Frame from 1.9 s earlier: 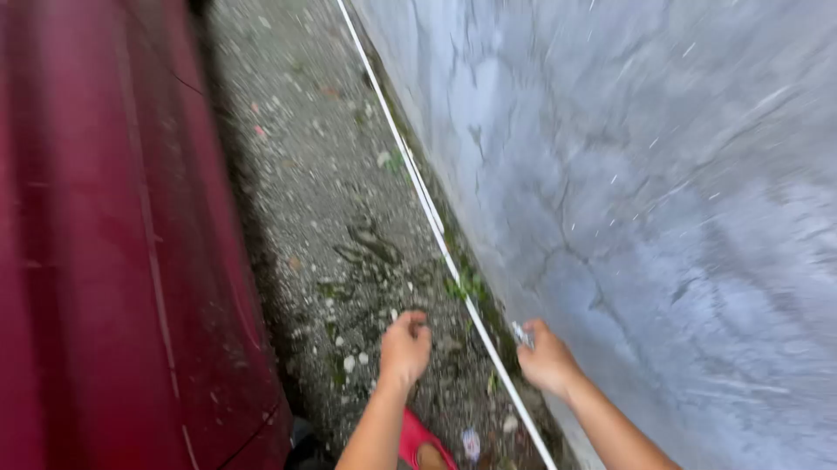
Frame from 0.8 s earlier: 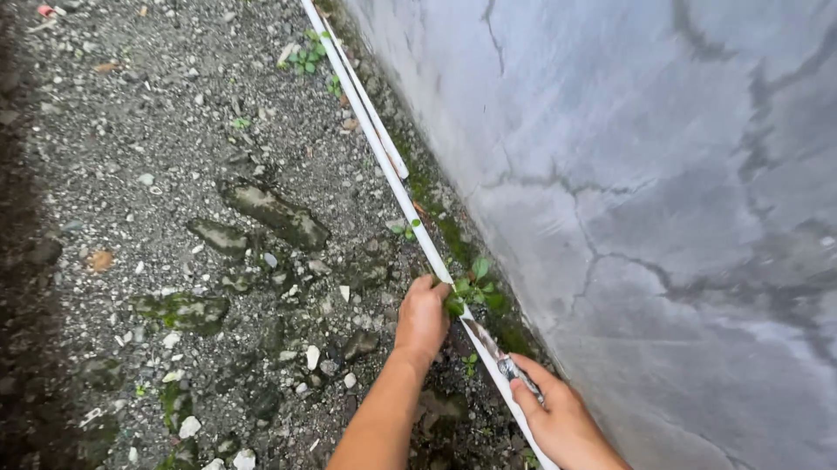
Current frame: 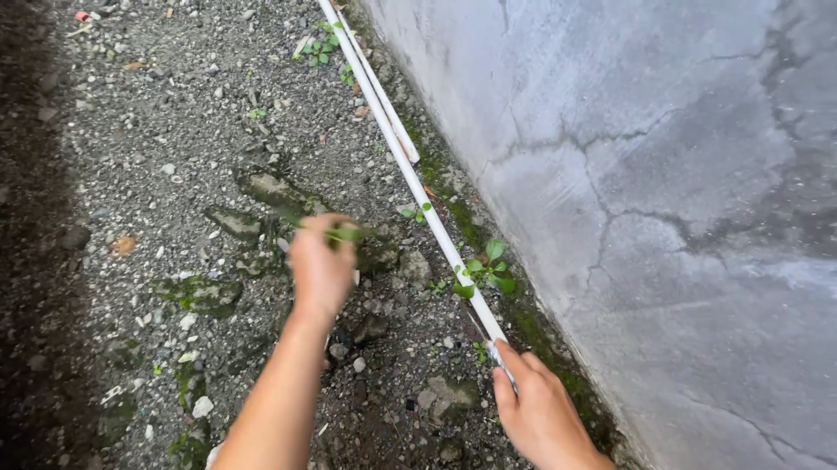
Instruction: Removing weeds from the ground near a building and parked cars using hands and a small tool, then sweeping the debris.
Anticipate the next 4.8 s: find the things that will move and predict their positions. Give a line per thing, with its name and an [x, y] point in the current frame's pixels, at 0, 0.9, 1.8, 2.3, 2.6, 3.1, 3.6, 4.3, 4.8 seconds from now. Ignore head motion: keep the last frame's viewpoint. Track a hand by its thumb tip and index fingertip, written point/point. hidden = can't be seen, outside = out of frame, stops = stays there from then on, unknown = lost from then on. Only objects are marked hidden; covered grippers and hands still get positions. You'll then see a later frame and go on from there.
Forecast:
small knife with patterned handle: [492, 350] [537, 353] [510, 295] [497, 291] [555, 358] [503, 383] [495, 370] [465, 344] [513, 341]
bunch of green weeds: [337, 234] [474, 263] [445, 223] [428, 221] [478, 315] [447, 269] [448, 277] [426, 235] [419, 247]
left hand: [343, 234]/[345, 225] [465, 281]/[471, 255] [442, 262]/[437, 248] [420, 241]/[423, 233] [480, 347]/[480, 324] [422, 278]/[428, 274] [426, 289]/[448, 272] [413, 252]/[425, 244] [413, 262]/[424, 250]
right hand: [499, 373]/[498, 340] [545, 375]/[545, 341] [515, 314]/[521, 293] [504, 305]/[504, 287] [566, 378]/[570, 355] [509, 398]/[512, 374] [503, 396]/[503, 367] [477, 374]/[469, 337] [518, 361]/[522, 327]

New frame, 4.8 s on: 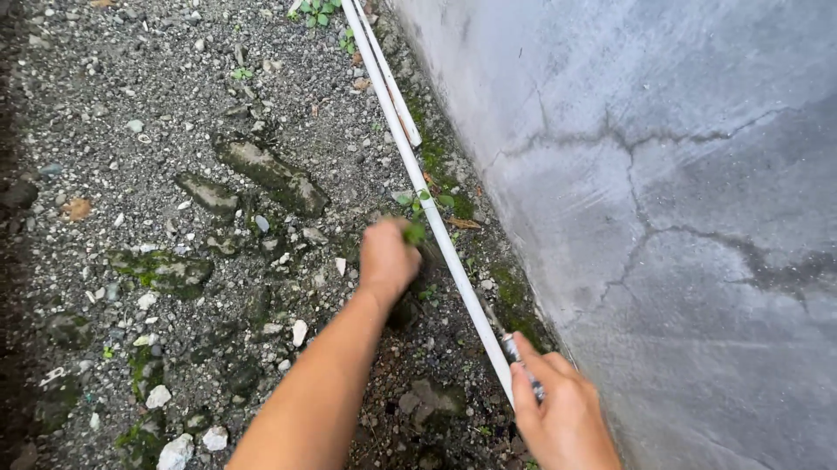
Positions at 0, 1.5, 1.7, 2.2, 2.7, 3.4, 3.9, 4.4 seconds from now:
small knife with patterned handle: [509, 345] [530, 312] [521, 324] [527, 335] [511, 304] [499, 331] [509, 348] [465, 314]
bunch of green weeds: [412, 234] [469, 238] [463, 247] [491, 270] [439, 286] [390, 194] [385, 183] [299, 192]
left hand: [405, 249]/[418, 237] [444, 240]/[451, 235] [448, 254]/[451, 248] [471, 284]/[475, 267] [432, 294]/[431, 279] [385, 203]/[396, 189] [372, 194]/[375, 180] [304, 203]/[298, 194]
right hand: [513, 367]/[520, 331] [538, 335]/[542, 306] [529, 349]/[533, 322] [534, 354]/[538, 327] [514, 325]/[523, 296] [509, 354]/[511, 324] [517, 368]/[523, 341] [475, 328]/[474, 308]

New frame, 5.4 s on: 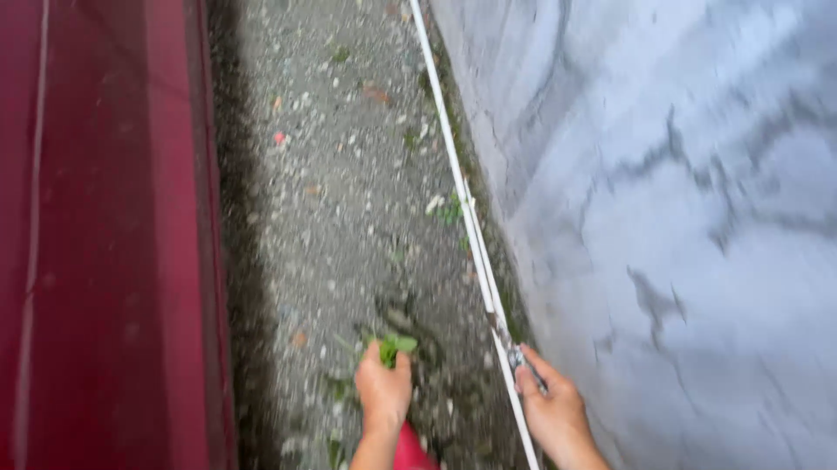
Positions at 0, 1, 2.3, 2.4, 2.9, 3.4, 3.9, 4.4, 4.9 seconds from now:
small knife with patterned handle: [514, 354] [464, 245] hidden hidden [458, 217] [452, 249] [444, 229] [452, 240] [460, 251]
bunch of green weeds: [391, 347] [428, 212] [455, 210] [453, 207] [403, 179] [436, 211] [393, 191] [464, 243] [407, 203]
left hand: [398, 352]/[388, 346] [436, 218]/[431, 211] [450, 214]/[452, 205] [445, 210]/[451, 204] [410, 182]/[406, 178] [435, 217]/[439, 206] [393, 194]/[391, 187] [456, 245]/[466, 240] [408, 206]/[408, 200]
right hand: [521, 370]/[523, 349] [465, 249]/[466, 238] [455, 244]/[457, 228] [457, 252]/[459, 236] [460, 223]/[461, 213] [453, 260]/[454, 244] [444, 236]/[446, 225] [479, 294]/[481, 279] [460, 265]/[464, 249]

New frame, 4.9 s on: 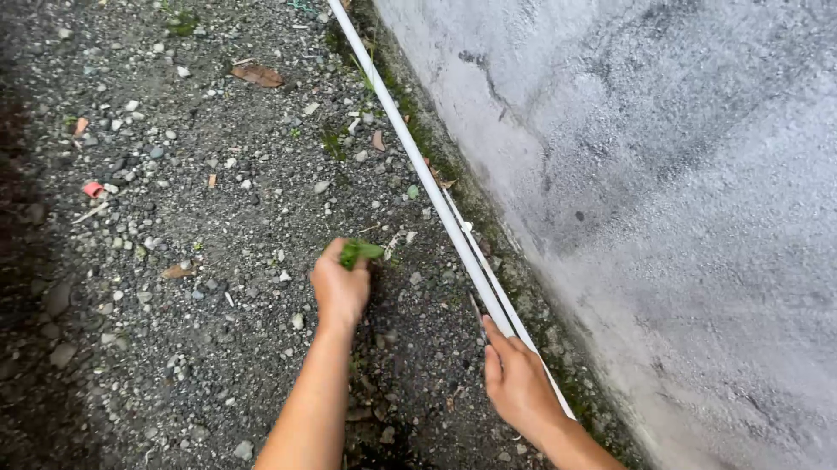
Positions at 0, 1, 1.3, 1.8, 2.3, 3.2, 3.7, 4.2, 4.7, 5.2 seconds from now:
small knife with patterned handle: [480, 321] [478, 277] [445, 199] [404, 133] [396, 118] [382, 95] [331, 103] [351, 64] outside outside
bunch of green weeds: [357, 252] [364, 220] [307, 126] [251, 33] [339, 59] [294, 61] [290, 84] [246, 40] outside outside
left hand: [362, 258]/[358, 246] [363, 229]/[361, 217] [309, 141]/[297, 120] [265, 62]/[248, 50] [340, 74]/[338, 55] [301, 67]/[299, 62] [306, 91]/[306, 85] [264, 47]/[265, 43] outside outside
right hand: [487, 352]/[485, 315] [485, 293]/[483, 263] [449, 206]/[446, 184] [411, 139]/[403, 127] [403, 108]/[395, 89] [382, 113]/[383, 91] [338, 122]/[338, 100] [353, 78]/[358, 58] outside outside

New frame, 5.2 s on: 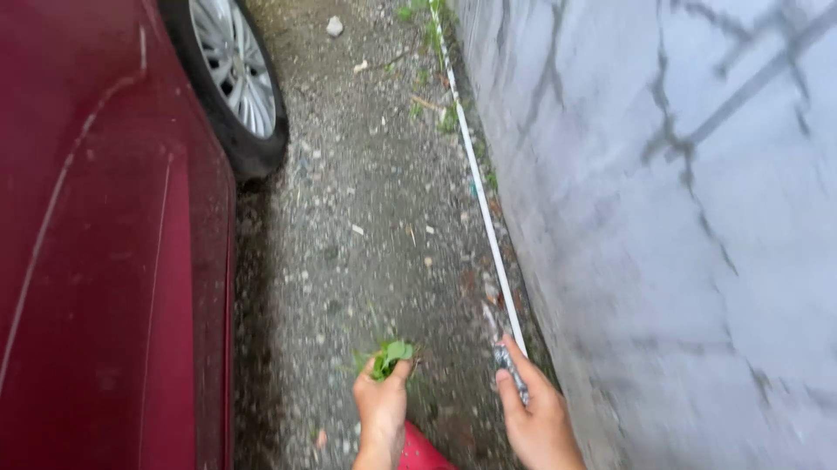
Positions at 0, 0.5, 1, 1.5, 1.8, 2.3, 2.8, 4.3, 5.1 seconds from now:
small knife with patterned handle: [504, 355] [458, 164] [468, 140] [467, 152] [466, 154] [444, 133] [458, 148] [438, 146] [463, 176]
bunch of green weeds: [390, 356] [372, 179] [404, 109] [447, 120] [450, 126] [409, 105] [457, 115] [423, 111] [441, 134]
left hand: [408, 358]/[403, 349] [383, 179]/[382, 179] [418, 108]/[410, 107] [451, 129]/[449, 113] [440, 135]/[450, 125] [414, 110]/[415, 105] [446, 123]/[455, 115] [411, 115]/[421, 106] [430, 135]/[442, 130]
right hand: [500, 374]/[509, 342] [455, 178]/[466, 156] [467, 143]/[476, 136] [466, 157]/[472, 150] [465, 158]/[470, 150] [445, 139]/[446, 131] [459, 155]/[462, 147] [439, 152]/[443, 144] [462, 180]/[469, 177]

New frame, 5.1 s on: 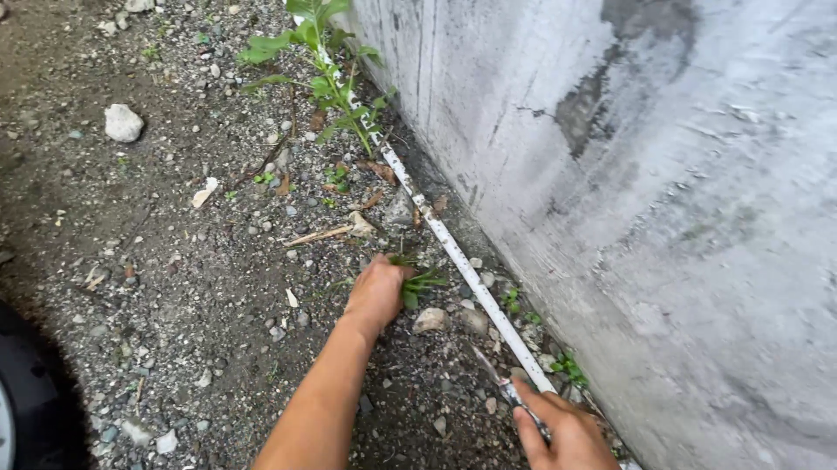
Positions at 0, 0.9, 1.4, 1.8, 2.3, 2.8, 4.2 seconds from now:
small knife with patterned handle: [509, 390] [613, 417] outside outside [631, 465] [610, 436] [421, 158]
bunch of green weeds: [415, 283] [508, 273] [576, 358] [575, 363] [536, 303] [566, 362] [274, 156]
left hand: [394, 294]/[413, 275] [478, 277]/[484, 268] [553, 369]/[559, 366] [555, 365]/[559, 369] [533, 331]/[521, 306] [541, 363]/[548, 362] [279, 171]/[277, 151]
right hand: [517, 413]/[517, 380] [627, 446]/[629, 414] outside outside outside/[640, 457] [619, 462]/[621, 427] [439, 173]/[429, 139]

